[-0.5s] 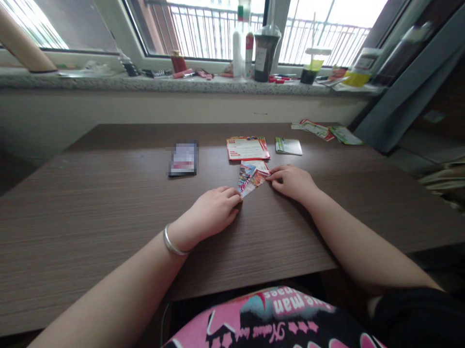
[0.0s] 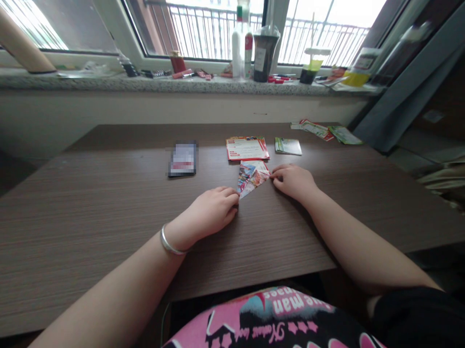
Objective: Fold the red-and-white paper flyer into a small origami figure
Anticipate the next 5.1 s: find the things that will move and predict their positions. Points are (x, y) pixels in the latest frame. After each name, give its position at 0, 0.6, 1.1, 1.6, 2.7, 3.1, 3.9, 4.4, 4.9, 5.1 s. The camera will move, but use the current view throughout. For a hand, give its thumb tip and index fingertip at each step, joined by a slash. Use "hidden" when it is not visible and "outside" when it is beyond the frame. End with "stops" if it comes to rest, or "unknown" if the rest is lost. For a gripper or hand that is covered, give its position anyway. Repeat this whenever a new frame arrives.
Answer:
red-and-white paper flyer: (251, 176) (247, 179) (242, 187) (242, 188) (243, 191) (243, 197) (244, 195) stops
left hand: (236, 207)/(237, 208) (235, 208)/(235, 210) (238, 210)/(246, 197) (240, 213)/(241, 191) (239, 214)/(239, 196) (237, 206)/(235, 197) (236, 198)/(238, 183) (232, 197)/(235, 195) (230, 200)/(240, 195) (225, 199)/(230, 194)
right hand: (275, 179)/(270, 179) (268, 181)/(267, 174) (259, 189)/(256, 178) (258, 192)/(253, 173) (257, 189)/(257, 192) (257, 198)/(249, 194) (255, 205)/(245, 192) (257, 196)/(252, 184) (257, 203)/(250, 193) (258, 206)/(250, 196)

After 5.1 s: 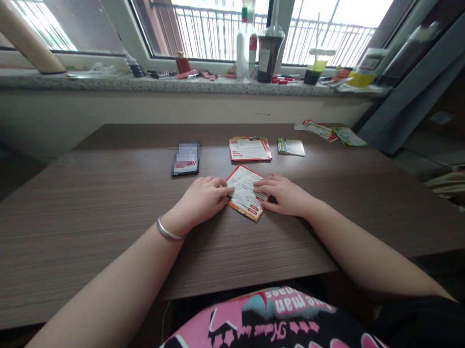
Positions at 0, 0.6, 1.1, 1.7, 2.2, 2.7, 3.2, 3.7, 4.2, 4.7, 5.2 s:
red-and-white paper flyer: (246, 191) (246, 191) (246, 190) (246, 187) (246, 183) (246, 182) (246, 180) (243, 183) (245, 182) (241, 181) (240, 190)
left hand: (228, 198)/(234, 193) (219, 196)/(224, 193) (218, 194)/(221, 195) (218, 193)/(216, 196) (219, 191)/(219, 192) (217, 190)/(215, 193) (228, 190)/(214, 193) (226, 191)/(213, 193) (223, 193)/(216, 191) (226, 194)/(230, 192) (228, 205)/(238, 196)
right hand: (261, 205)/(254, 195) (272, 196)/(261, 189) (270, 191)/(264, 195) (272, 192)/(266, 195) (271, 189)/(266, 191) (272, 188)/(272, 191) (263, 185)/(272, 191) (258, 187)/(272, 189) (268, 186)/(272, 187) (267, 189)/(264, 190) (261, 202)/(257, 201)

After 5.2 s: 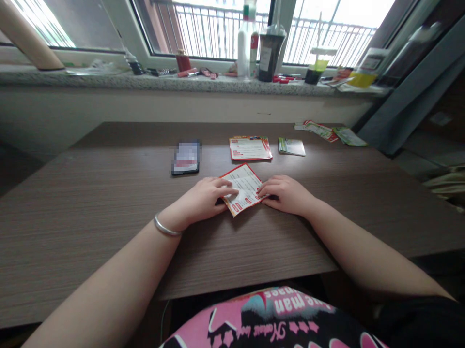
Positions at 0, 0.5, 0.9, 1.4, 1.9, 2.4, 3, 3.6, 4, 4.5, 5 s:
left hand: (229, 204)/(239, 195) (237, 221)/(245, 196) (245, 208)/(247, 206) (239, 196)/(231, 202) (245, 198)/(232, 209) (239, 195)/(229, 203) (236, 195)/(228, 200) (235, 195)/(227, 199) (234, 194)/(227, 199) (233, 193)/(227, 198) (235, 191)/(228, 196)

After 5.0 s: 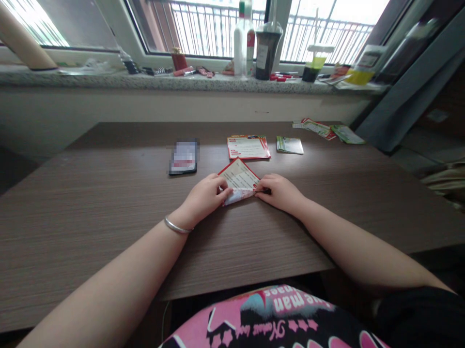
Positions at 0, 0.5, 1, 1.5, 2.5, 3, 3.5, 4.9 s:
left hand: (232, 191)/(226, 195) (232, 191)/(225, 196) (229, 190)/(223, 194) (226, 188)/(222, 194) (229, 196)/(232, 193) (229, 195)/(231, 192) (231, 197)/(230, 192) (238, 199)/(244, 188)
right hand: (257, 195)/(257, 195) (257, 195)/(257, 193) (252, 195)/(246, 194) (251, 193)/(244, 192) (252, 190)/(246, 188) (252, 191)/(247, 189) (251, 190)/(246, 188) (256, 188)/(253, 190)

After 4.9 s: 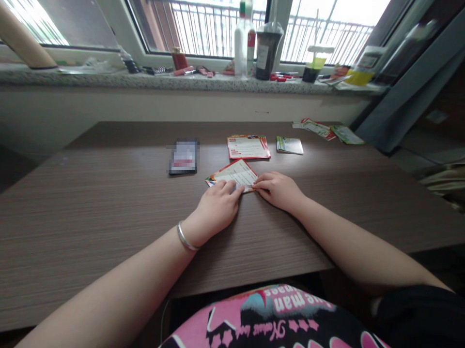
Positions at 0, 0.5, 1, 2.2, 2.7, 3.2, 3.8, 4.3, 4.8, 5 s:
left hand: (239, 199)/(244, 188) (239, 201)/(246, 190) (236, 203)/(247, 191) (236, 203)/(246, 193) (236, 203)/(245, 193) (241, 203)/(246, 191) (241, 201)/(247, 191) (226, 201)/(231, 195) (220, 198)/(225, 199) (219, 198)/(224, 199)
right hand: (256, 189)/(253, 190) (256, 192)/(249, 192) (257, 194)/(248, 193) (268, 190)/(265, 192) (277, 188)/(273, 190) (259, 196)/(251, 195) (259, 194)/(251, 193) (260, 194)/(251, 192) (268, 191)/(259, 192) (274, 189)/(268, 192)

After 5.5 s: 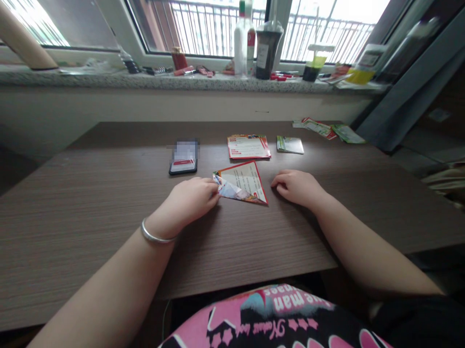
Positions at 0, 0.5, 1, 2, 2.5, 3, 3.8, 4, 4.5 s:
red-and-white paper flyer: (243, 184) (242, 185) (244, 195) (243, 192) (242, 191) (251, 185) (257, 188) stops
left hand: (219, 194)/(217, 197) (223, 195)/(217, 192) (227, 197)/(228, 193) (238, 213)/(233, 199) (238, 209)/(237, 194) (238, 206)/(243, 200) (238, 211)/(248, 197) (239, 209)/(249, 193) (239, 210)/(249, 197)
right hand: (278, 185)/(273, 188) (268, 187)/(256, 183) (266, 189)/(254, 186) (259, 207)/(252, 200) (257, 201)/(255, 202) (258, 199)/(265, 201) (260, 191)/(266, 195) (260, 190)/(267, 194) (263, 187)/(270, 191)

